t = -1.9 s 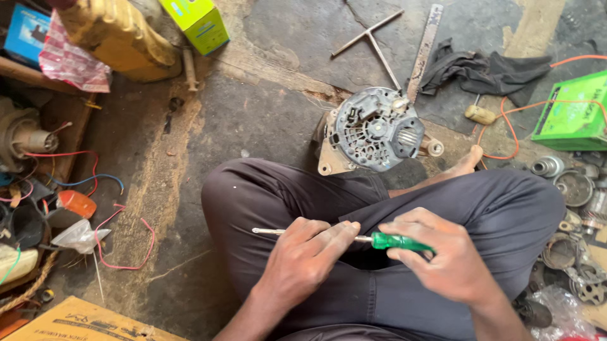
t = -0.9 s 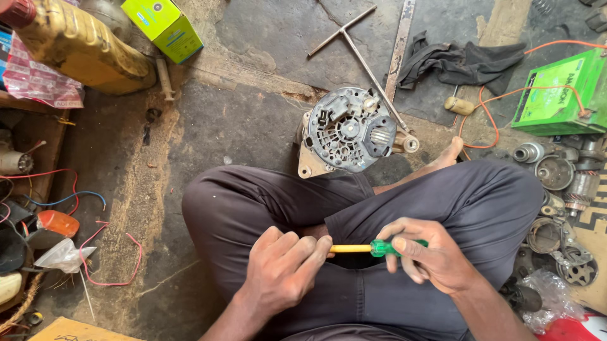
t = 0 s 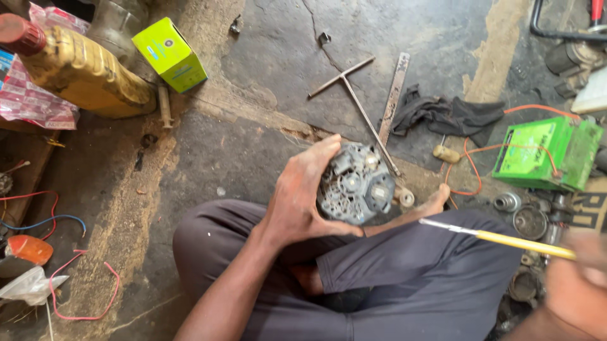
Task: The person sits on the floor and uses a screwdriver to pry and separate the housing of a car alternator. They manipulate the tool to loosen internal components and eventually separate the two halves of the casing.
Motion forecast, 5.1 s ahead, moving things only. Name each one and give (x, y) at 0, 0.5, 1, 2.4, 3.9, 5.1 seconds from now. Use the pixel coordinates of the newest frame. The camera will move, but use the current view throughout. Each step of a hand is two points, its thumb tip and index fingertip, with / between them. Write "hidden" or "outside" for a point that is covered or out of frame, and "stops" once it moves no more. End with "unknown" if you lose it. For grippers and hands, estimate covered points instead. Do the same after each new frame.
green-handled screwdriver with yellow shaft: (541, 248) (480, 190) (418, 181) (432, 172) (429, 177) (467, 193)
car alternator: (353, 185) (359, 185) (356, 188) (362, 185) (356, 172) (359, 218)
left hand: (362, 235)/(334, 145) (366, 235)/(345, 152) (365, 241)/(342, 154) (374, 226)/(347, 149) (377, 219)/(346, 150) (373, 242)/(346, 159)
right hand: outside (589, 216)/(579, 228) (563, 212)/(530, 229) (593, 211)/(557, 190) (545, 218)/(538, 216) (602, 200)/(521, 155)

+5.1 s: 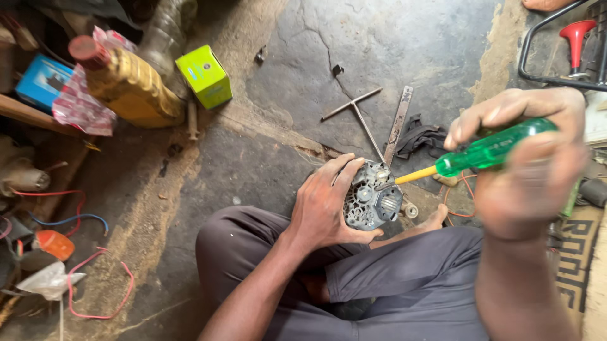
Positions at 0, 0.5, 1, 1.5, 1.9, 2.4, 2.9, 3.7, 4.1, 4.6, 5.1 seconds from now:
green-handled screwdriver with yellow shaft: (451, 165) (454, 176) (456, 158) (450, 172) (446, 173) (451, 169) (453, 157) (436, 162) (431, 172) (429, 178) (437, 178)
car alternator: (370, 197) (384, 207) (381, 189) (384, 183) (384, 183) (384, 183) (377, 192) (367, 203) (384, 202) (372, 205) (379, 210)
left hand: (377, 234)/(358, 160) (382, 238)/(362, 162) (376, 232)/(357, 153) (378, 224)/(370, 159) (390, 185)/(424, 175) (398, 195)/(414, 178) (367, 189)/(388, 142) (342, 191)/(334, 161) (374, 235)/(346, 157) (354, 236)/(355, 170) (358, 241)/(358, 165)
right hand: (526, 154)/(488, 142) (480, 171)/(492, 104) (498, 158)/(512, 121) (499, 182)/(510, 138) (518, 195)/(525, 147) (471, 173)/(537, 117) (452, 158)/(494, 123) (434, 167)/(443, 139) (423, 178)/(442, 150) (430, 178)/(512, 119) (429, 186)/(508, 159)

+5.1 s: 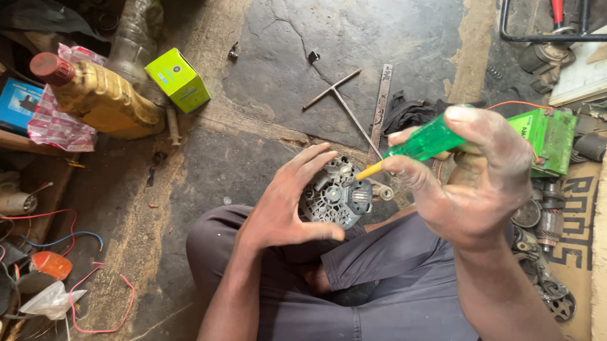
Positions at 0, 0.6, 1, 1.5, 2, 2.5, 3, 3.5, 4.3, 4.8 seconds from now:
green-handled screwdriver with yellow shaft: (398, 155) (386, 160) (400, 160) (389, 160) (410, 161) (394, 157) (398, 158) (399, 159) (390, 162) (394, 161)
car alternator: (335, 195) (338, 210) (344, 209) (364, 211) (371, 209) (370, 208) (369, 208) (361, 208) (348, 212) (346, 209)
left hand: (341, 234)/(331, 155) (373, 182)/(370, 157) (372, 183)/(377, 161) (372, 183)/(375, 156) (367, 182)/(383, 167) (371, 184)/(378, 166) (372, 188)/(376, 165) (372, 183)/(374, 159) (375, 188)/(369, 167) (376, 190)/(364, 161)
right hand: (395, 165)/(464, 124) (382, 179)/(391, 122) (383, 171)/(383, 137) (375, 180)/(393, 124) (382, 166)/(400, 100) (374, 169)/(380, 117) (381, 170)/(379, 132) (378, 172)/(378, 140) (381, 170)/(380, 142) (387, 170)/(379, 145)

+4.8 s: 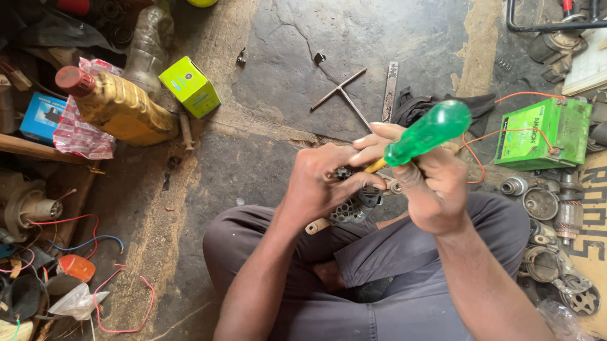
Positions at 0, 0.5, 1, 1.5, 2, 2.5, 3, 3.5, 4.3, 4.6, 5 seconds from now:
green-handled screwdriver with yellow shaft: (396, 153) (391, 158) (397, 156) (398, 157) (392, 152) (398, 152) (397, 152) (404, 141) (418, 138) (433, 174) (450, 177)
left hand: (380, 183)/(367, 155) (370, 180)/(375, 164) (372, 182)/(377, 157) (378, 183)/(364, 158) (378, 181)/(364, 160) (361, 180)/(370, 159) (367, 180)/(374, 157) (368, 184)/(365, 156) (372, 172)/(369, 147) (343, 150)/(329, 139) (326, 143)/(319, 132)
right hand: (390, 162)/(381, 138) (385, 160)/(383, 135) (384, 160)/(392, 134) (372, 169)/(383, 143) (379, 174)/(389, 129) (387, 164)/(389, 125) (375, 168)/(383, 142) (373, 165)/(391, 123) (371, 165)/(400, 105) (368, 165)/(398, 105) (365, 158)/(358, 145)

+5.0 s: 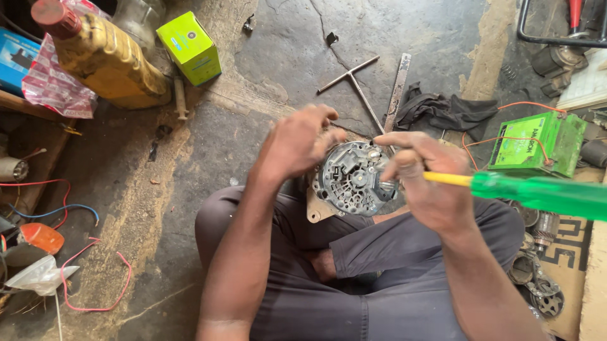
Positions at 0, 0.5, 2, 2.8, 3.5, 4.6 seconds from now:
green-handled screwdriver with yellow shaft: (486, 185) (395, 229) (433, 295) (423, 282) (409, 269) (409, 267)
left hand: (341, 130)/(334, 117) (383, 176)/(383, 145) (393, 295)/(365, 292) (381, 277)/(359, 279) (388, 286)/(361, 288) (382, 280)/(366, 277)
right hand: (396, 153)/(383, 138) (409, 247)/(406, 250) (438, 300)/(454, 285) (401, 269)/(418, 276) (406, 273)/(416, 263) (392, 268)/(399, 261)

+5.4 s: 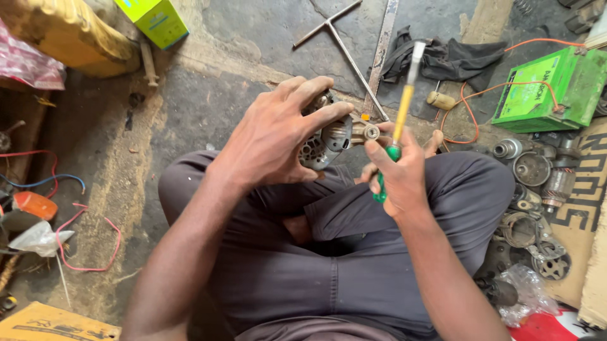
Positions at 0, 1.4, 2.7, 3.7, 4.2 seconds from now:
green-handled screwdriver with yellow shaft: (399, 128) (366, 91) (376, 92) (345, 179) (338, 178)
car alternator: (321, 133) (309, 116) (288, 110) stops
left hand: (314, 179)/(349, 103) (317, 159)/(283, 79) (309, 145)/(251, 68) (296, 173)/(267, 76) (300, 170)/(262, 75)
right hand: (373, 144)/(381, 129) (348, 120)/(346, 83) (375, 110)/(363, 116) (360, 207)/(358, 179) (350, 205)/(351, 174)

